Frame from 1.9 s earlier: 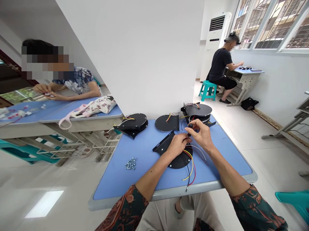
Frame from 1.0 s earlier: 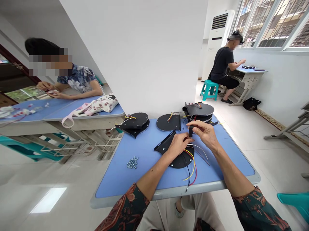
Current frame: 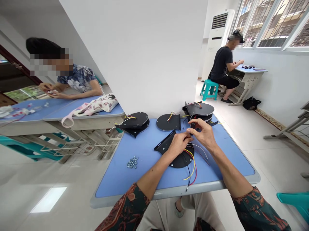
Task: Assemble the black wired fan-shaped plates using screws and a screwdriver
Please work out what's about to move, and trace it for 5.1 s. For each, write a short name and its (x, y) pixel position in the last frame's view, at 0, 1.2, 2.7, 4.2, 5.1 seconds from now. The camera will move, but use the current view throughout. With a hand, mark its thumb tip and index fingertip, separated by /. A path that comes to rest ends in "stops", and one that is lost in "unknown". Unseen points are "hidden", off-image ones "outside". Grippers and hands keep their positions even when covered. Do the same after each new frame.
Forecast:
black-handled screwdriver: (192, 130) (191, 130) (192, 129) (197, 123) (198, 124)
left hand: (192, 138)/(191, 141) (191, 139)/(192, 141) (190, 139)/(192, 141) (156, 138)/(158, 139) (126, 150)/(132, 150)
right hand: (187, 128)/(187, 124) (188, 128)/(187, 125) (188, 127)/(187, 120) (197, 121)/(198, 115) (195, 122)/(196, 116)

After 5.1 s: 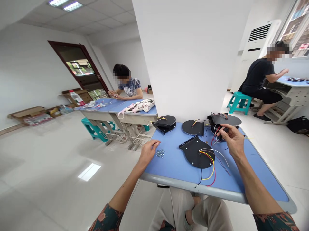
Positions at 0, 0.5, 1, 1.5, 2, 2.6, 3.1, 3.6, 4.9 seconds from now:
black fan-shaped plate with colored wires: (197, 151) (199, 155) (201, 156) stops
black-handled screwdriver: (222, 132) (220, 132) (216, 135) (214, 137) (214, 137) (212, 137) (212, 136) (212, 138) (214, 138)
left hand: (158, 142)/(162, 143) (189, 142)/(196, 141) (201, 139)/(206, 140) (203, 144)/(210, 145) (204, 145)/(210, 145) (208, 145)/(211, 146) (210, 147)/(211, 148) stops
right hand: (220, 130)/(221, 125) (220, 130)/(220, 127) (214, 134)/(213, 130) (212, 135)/(211, 131) (213, 134)/(212, 131) (211, 135)/(207, 130) (212, 136)/(205, 134) (210, 135)/(208, 135) (213, 135)/(210, 132)

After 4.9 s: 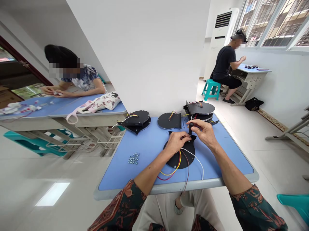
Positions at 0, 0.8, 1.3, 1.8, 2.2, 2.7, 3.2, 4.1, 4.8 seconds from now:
black-handled screwdriver: (191, 130) (189, 129) (189, 128) (191, 127) (203, 119) (203, 119) (200, 122) (198, 121) (189, 130)
left hand: (190, 138)/(191, 140) (189, 138)/(190, 139) (188, 137)/(190, 139) (187, 139)/(189, 139) (189, 138)/(189, 140) (178, 139)/(177, 138) (131, 153)/(134, 154) (175, 139)/(180, 132) (179, 140)/(188, 136)
right hand: (189, 127)/(186, 124) (186, 128)/(185, 124) (189, 127)/(184, 120) (191, 125)/(188, 121) (205, 117)/(206, 110) (205, 116)/(207, 110) (202, 118)/(204, 111) (200, 120)/(200, 113) (189, 127)/(187, 122)

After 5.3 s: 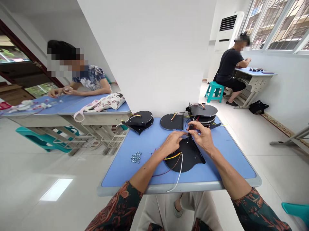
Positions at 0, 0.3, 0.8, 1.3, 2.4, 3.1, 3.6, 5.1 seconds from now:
left hand: (181, 139)/(189, 134) (189, 141)/(191, 140) (188, 138)/(191, 141) stops

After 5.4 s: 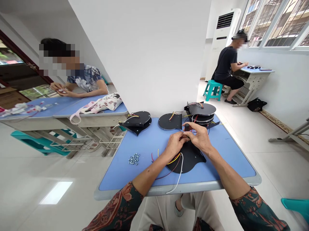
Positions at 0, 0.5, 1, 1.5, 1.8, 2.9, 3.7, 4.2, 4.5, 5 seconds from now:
black-handled screwdriver: (186, 129) (187, 129) (187, 129) (188, 129) (190, 128) (199, 123) (199, 123) (199, 123) (193, 128) (191, 129)
left hand: (186, 138)/(188, 140) (187, 139)/(188, 141) (187, 139)/(187, 140) (186, 139)/(187, 141) (187, 140)/(188, 142) (134, 153)/(137, 154) (200, 174)/(190, 152) (180, 175)/(193, 164) (176, 177)/(191, 165) (171, 170)/(189, 165)
right hand: (185, 131)/(182, 127) (186, 129)/(184, 125) (183, 131)/(181, 125) (186, 130)/(182, 122) (187, 128)/(185, 122) (197, 122)/(199, 114) (198, 121)/(200, 114) (198, 122)/(199, 115) (192, 126)/(191, 120) (190, 128)/(188, 121)

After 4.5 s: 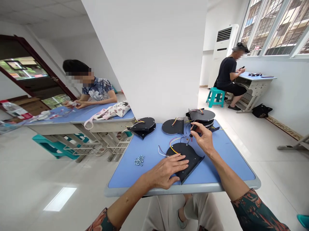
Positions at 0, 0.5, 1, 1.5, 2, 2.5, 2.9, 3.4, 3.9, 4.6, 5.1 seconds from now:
left hand: (178, 178)/(191, 167) (173, 172)/(190, 167) (171, 171)/(189, 167) (166, 168)/(184, 166) (183, 140)/(188, 141) (187, 143)/(191, 145) stops
right hand: (191, 130)/(191, 124) (190, 132)/(188, 126) (190, 132)/(188, 126) (190, 134)/(186, 127) (189, 133)/(186, 127) (188, 132)/(186, 127) (188, 134)/(184, 130) (186, 134)/(184, 130) stops

